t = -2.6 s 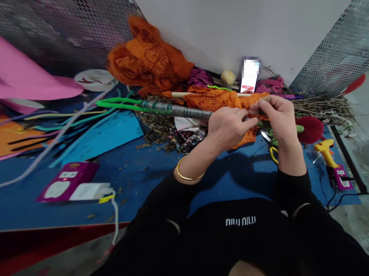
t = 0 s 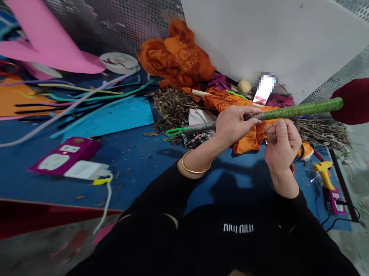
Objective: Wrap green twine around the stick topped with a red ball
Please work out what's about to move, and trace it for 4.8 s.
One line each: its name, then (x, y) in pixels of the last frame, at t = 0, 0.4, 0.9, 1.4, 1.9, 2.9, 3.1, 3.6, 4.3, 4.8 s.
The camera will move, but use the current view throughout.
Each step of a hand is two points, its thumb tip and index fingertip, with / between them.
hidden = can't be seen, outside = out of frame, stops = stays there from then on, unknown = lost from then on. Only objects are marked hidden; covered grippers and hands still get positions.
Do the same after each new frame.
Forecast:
twine-wrapped stick with red ball: (251, 118) (247, 117) (248, 121) (246, 125) (240, 121) (233, 113) (244, 115) (243, 108) (249, 116) (245, 118)
left hand: (256, 120)/(262, 113) (252, 118)/(258, 111) (254, 123)/(258, 117) (255, 126)/(262, 120) (253, 124)/(261, 120) (240, 120)/(248, 114) (251, 119)/(260, 110) (249, 111)/(256, 102) (255, 117)/(260, 112) (252, 119)/(257, 114)
right hand: (281, 120)/(269, 134) (291, 116)/(276, 125) (288, 120)/(273, 125) (279, 112)/(267, 114) (278, 112)/(271, 118) unknown

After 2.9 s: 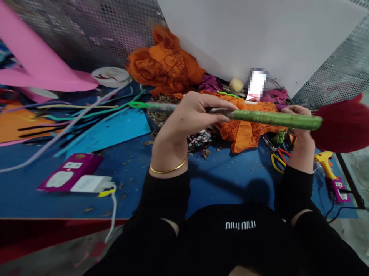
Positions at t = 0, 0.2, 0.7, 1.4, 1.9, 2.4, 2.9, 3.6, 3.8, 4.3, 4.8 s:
twine-wrapped stick with red ball: (222, 113) (234, 113) (233, 106) (241, 113) (238, 116) (235, 120) (229, 120) (227, 113) (211, 107) (205, 110) (217, 109)
left hand: (231, 119)/(238, 112) (241, 117)/(249, 107) (239, 109)/(245, 99) (247, 114)/(252, 109) (244, 116)/(249, 111) (245, 120)/(251, 115) (245, 121)/(254, 115) (239, 115)/(247, 107) (229, 109)/(236, 98) (222, 114)/(228, 109) unknown

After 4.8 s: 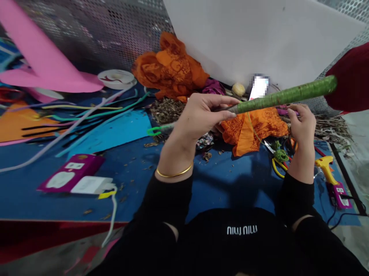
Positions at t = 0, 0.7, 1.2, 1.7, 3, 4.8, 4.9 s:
twine-wrapped stick with red ball: (221, 114) (237, 113) (243, 118) (233, 118) (234, 123) (227, 120) (228, 116)
right hand: (286, 111)/(285, 112) (255, 137)/(245, 141) (267, 126)/(257, 136) (275, 119)/(265, 129) (271, 112)/(263, 120) (294, 112)/(291, 110) unknown

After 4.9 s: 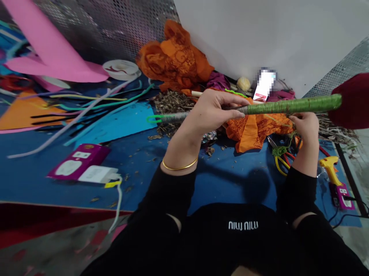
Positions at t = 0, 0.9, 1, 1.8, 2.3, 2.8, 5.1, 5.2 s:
twine-wrapped stick with red ball: (234, 111) (240, 107) (241, 109) (241, 111) (238, 116) (235, 116) (222, 102) (222, 101)
loose tangle of green twine: (250, 154) (250, 154) (250, 154) (250, 154) (250, 154) (250, 154) (328, 116) (330, 117)
left hand: (242, 115)/(249, 106) (246, 109)/(252, 101) (247, 109)/(252, 103) (249, 111)/(252, 108) (251, 117)/(255, 114) (251, 119)/(257, 110) (232, 105)/(235, 96) (230, 104)/(233, 95)

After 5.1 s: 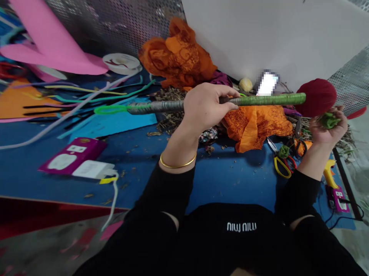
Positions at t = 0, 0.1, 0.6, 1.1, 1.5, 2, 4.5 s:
twine-wrapped stick with red ball: (225, 102) (225, 100) (234, 100) (239, 105) (245, 111) (241, 113) (233, 108)
loose tangle of green twine: (329, 120) (331, 121) (256, 147) stops
left hand: (235, 105)/(238, 97) (233, 104)/(237, 95) (242, 104)/(246, 95) (247, 106)/(251, 99) (252, 111)/(256, 106) (249, 113)/(253, 109) (242, 112)/(249, 105)
right hand: (336, 109)/(333, 115) (344, 110)/(337, 114) (301, 105)/(297, 109) (269, 131)/(257, 134) (278, 117)/(267, 135) (280, 119)/(263, 127) (309, 106)/(306, 114)

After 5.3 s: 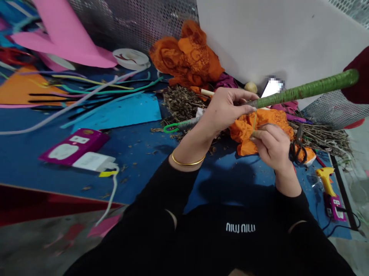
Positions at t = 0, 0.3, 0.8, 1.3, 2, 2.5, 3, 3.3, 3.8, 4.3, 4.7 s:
twine-wrapped stick with red ball: (245, 107) (250, 110) (257, 117) (249, 119) (247, 121) (245, 122) (235, 108) (220, 90) (200, 77) (172, 68) (183, 115)
loose tangle of green twine: (260, 150) (260, 150) (260, 150) (260, 150) (260, 150) (260, 150) (260, 150) (256, 152) (243, 161) (240, 179) (234, 163)
left hand: (253, 110)/(259, 101) (257, 112)/(263, 106) (263, 118)/(269, 112) (257, 120)/(261, 117) (258, 123)/(262, 118) (262, 127)/(268, 124) (253, 109)/(257, 105) (238, 93)/(243, 84) (222, 75)/(225, 58) (195, 68)/(183, 37) (195, 111)/(195, 90)
right hand: (252, 136)/(250, 139) (268, 141)/(258, 144) (284, 133)/(276, 147) (292, 126)/(280, 128) (291, 118)/(279, 118) (286, 116)/(274, 117) (296, 120)/(292, 127) (291, 123)/(290, 133) (288, 156)/(289, 165) (301, 194)/(297, 189) (226, 157)/(230, 144)

